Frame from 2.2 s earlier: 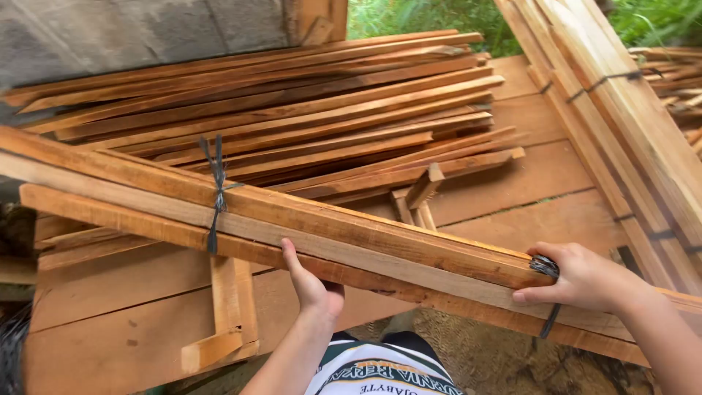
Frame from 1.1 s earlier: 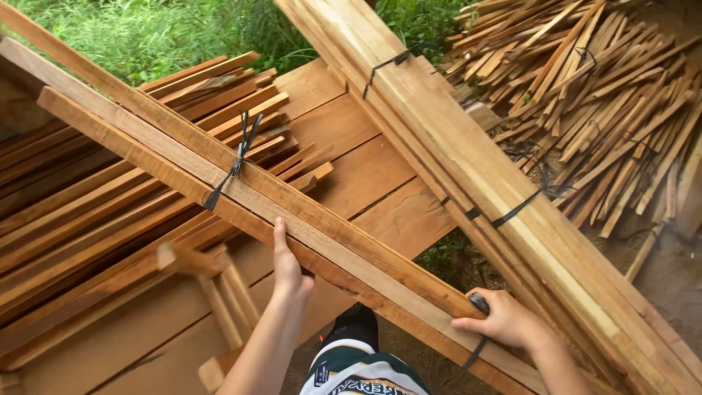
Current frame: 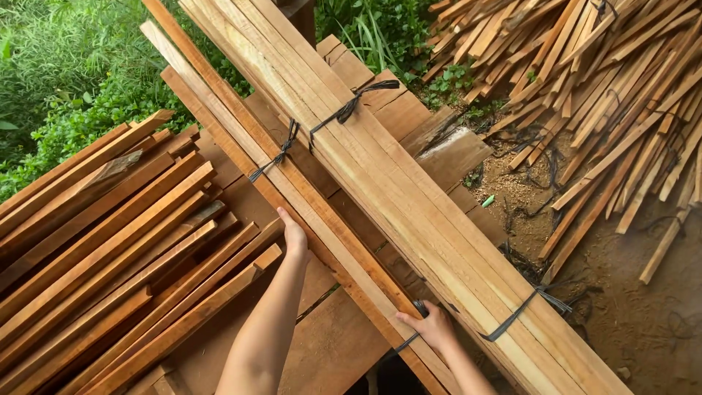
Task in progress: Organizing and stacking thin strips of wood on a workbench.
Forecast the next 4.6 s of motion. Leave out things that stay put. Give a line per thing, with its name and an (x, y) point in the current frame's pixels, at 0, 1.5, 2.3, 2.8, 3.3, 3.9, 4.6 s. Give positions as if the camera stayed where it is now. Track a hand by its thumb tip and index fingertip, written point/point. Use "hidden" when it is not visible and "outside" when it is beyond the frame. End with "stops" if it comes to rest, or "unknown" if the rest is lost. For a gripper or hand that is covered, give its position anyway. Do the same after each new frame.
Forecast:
tied bundle of reddish wood strips: (335, 244) (367, 262) (364, 248) (364, 256) (369, 261) (390, 268) (500, 357)
left hand: (279, 209)/(293, 216) (353, 275)/(335, 274) (366, 280)/(353, 283) (366, 285)/(352, 287) (365, 286)/(352, 287) (377, 292)/(352, 283) (457, 339)/(420, 321)
right hand: (396, 316)/(415, 307) (378, 333)/(404, 285) (393, 336)/(420, 295) (395, 342)/(417, 299) (395, 341)/(418, 299) (409, 348)/(417, 311) (485, 377)/(476, 346)

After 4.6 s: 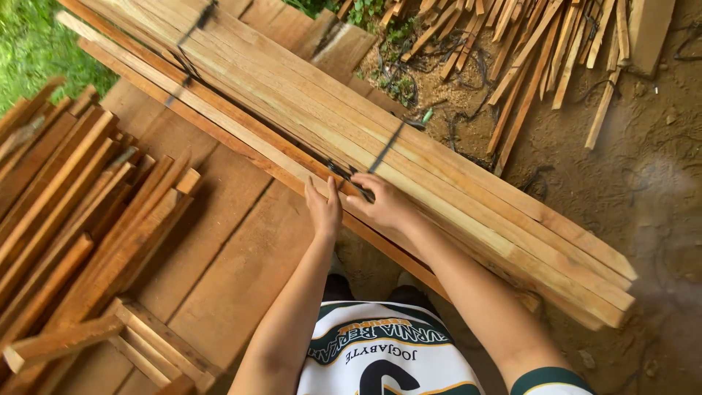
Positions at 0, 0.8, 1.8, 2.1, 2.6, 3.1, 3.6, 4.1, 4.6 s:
tied bundle of reddish wood strips: (263, 140) (308, 191) (308, 191) (308, 191) (225, 171) (213, 161) (369, 23) stops
large tied bundle of pale wood strips: (294, 88) (300, 102) (290, 107) (284, 111) (271, 117) (271, 117) (261, 130) (259, 126) (301, 143)
left hand: (333, 178)/(310, 178) (426, 212)/(398, 217) (405, 212)/(379, 220) (389, 231)/(373, 228) (366, 268)/(367, 277) (357, 267)/(358, 279) (381, 236)/(365, 231) (380, 223)/(359, 228) (381, 255)/(350, 241)
right hand: (349, 197)/(351, 179) (645, 263)/(638, 249) (596, 274)/(589, 256) (608, 286)/(571, 266) (494, 291)/(485, 302) (521, 288)/(498, 290) (551, 271)/(515, 264) (569, 275)/(534, 266) (553, 232)/(568, 213)

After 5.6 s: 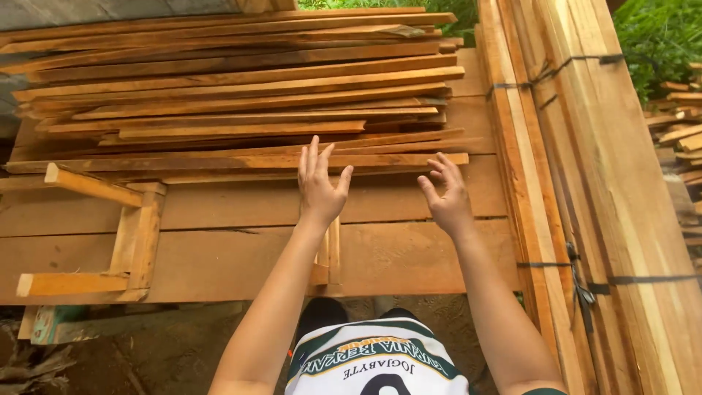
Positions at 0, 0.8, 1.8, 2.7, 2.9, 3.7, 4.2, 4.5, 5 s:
thin wood strip with pointed end: (269, 111) (269, 111) (269, 111) (266, 115) (265, 118) (261, 122) (213, 187) (238, 199) (259, 210)
left hand: (351, 169)/(333, 146) (171, 152)/(164, 136) (213, 148)/(210, 139) (218, 111)/(207, 101) (219, 112)/(209, 103) (176, 123)/(169, 99) (140, 179)/(147, 186) (192, 201)/(192, 192) (220, 211)/(221, 200)
right hand: (420, 180)/(427, 162) (224, 151)/(228, 133) (257, 147)/(269, 136) (273, 102)/(289, 88) (271, 103)/(285, 85) (231, 125)/(229, 101) (159, 177)/(193, 170) (208, 197)/(224, 183) (240, 207)/(248, 192)

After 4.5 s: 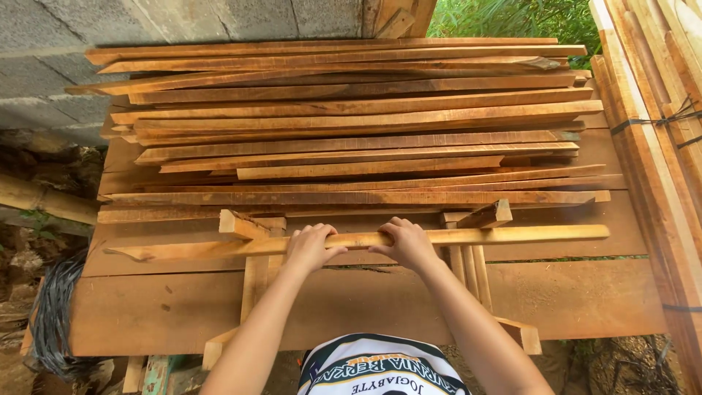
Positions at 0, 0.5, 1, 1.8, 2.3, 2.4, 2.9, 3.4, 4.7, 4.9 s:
thin wood strip with pointed end: (360, 240) (362, 243) (363, 266) (360, 299) (360, 302) (361, 301) (364, 305) (359, 306) (352, 310) (353, 310)
left hand: (343, 251)/(335, 238) (342, 254)/(340, 240) (343, 275)/(338, 259) (342, 308)/(337, 291) (343, 310)/(337, 292) (342, 310)/(338, 292) (340, 312)/(338, 296) (342, 316)/(340, 299) (341, 317)/(334, 305) (337, 319)/(335, 303)
right hand: (372, 250)/(381, 232) (373, 253)/(379, 236) (380, 273)/(387, 261) (381, 305)/(388, 291) (381, 308)/(386, 293) (381, 307)/(387, 293) (398, 311)/(407, 298) (397, 312)/(407, 300) (390, 318)/(400, 299) (393, 319)/(400, 302)

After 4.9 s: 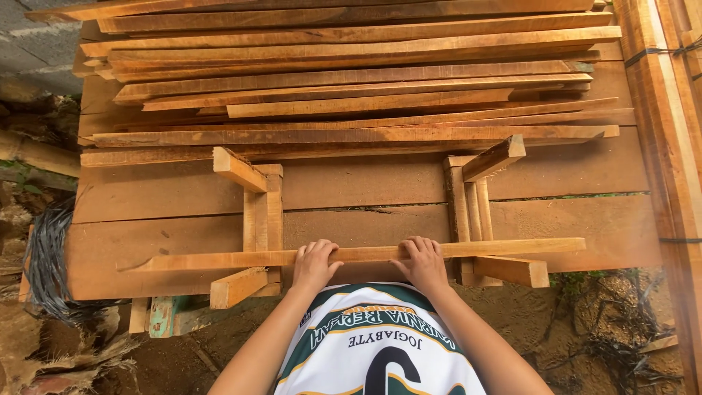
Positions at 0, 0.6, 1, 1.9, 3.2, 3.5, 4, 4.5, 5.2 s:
thin orange-brown wood strip: (367, 90) (367, 90) (367, 90) (367, 90) (367, 90) (370, 105) (376, 108) (360, 137) (363, 203)
left hand: (339, 265)/(335, 250) (344, 263)/(332, 254) (342, 265)/(339, 249) (344, 258)/(338, 257) (329, 106)/(315, 90) (319, 126)/(316, 111) (316, 121)/(314, 104) (313, 145)/(304, 129) (326, 213)/(322, 197)
right hand: (394, 262)/(401, 246) (389, 261)/(401, 247) (388, 262)/(397, 246) (380, 239)/(389, 240) (388, 103)/(407, 81) (391, 116)/(407, 97) (405, 117)/(412, 101) (406, 148)/(416, 126) (390, 210)/(393, 193)

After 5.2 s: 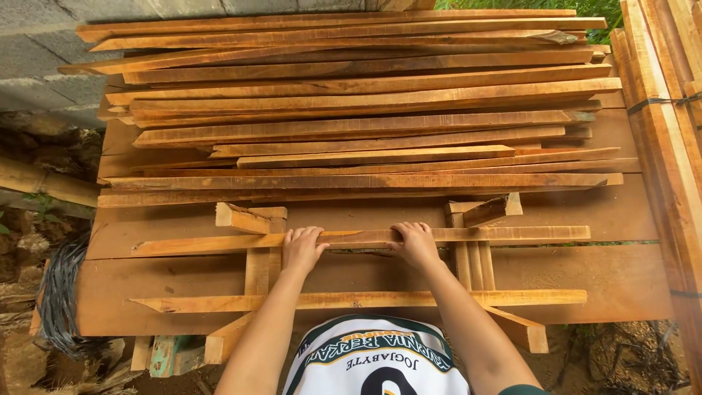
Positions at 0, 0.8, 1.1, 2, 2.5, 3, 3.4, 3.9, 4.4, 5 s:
thin wood strip with pointed end: (360, 300) (360, 300) (360, 300) (360, 300) (360, 300) (360, 300) (360, 300) (360, 300) (355, 295) (359, 285)
thin orange-brown wood strip: (362, 238) (360, 278) stops
left hand: (326, 247)/(322, 230) (326, 299)/(320, 270) (328, 298)/(322, 269) (328, 299)/(325, 274) (328, 299)/(325, 271) (332, 301)/(326, 272) (332, 302)/(328, 272) (316, 295)/(329, 268) (320, 305)/(328, 271) (323, 295)/(332, 281)
right hand: (388, 246)/(392, 229) (392, 282)/(394, 272) (390, 285)/(395, 273) (384, 288)/(390, 273) (383, 287)/(390, 271) (384, 284)/(391, 268) (384, 287)/(389, 271) (398, 302)/(390, 266) (379, 311)/(385, 271) (404, 293)/(397, 279)

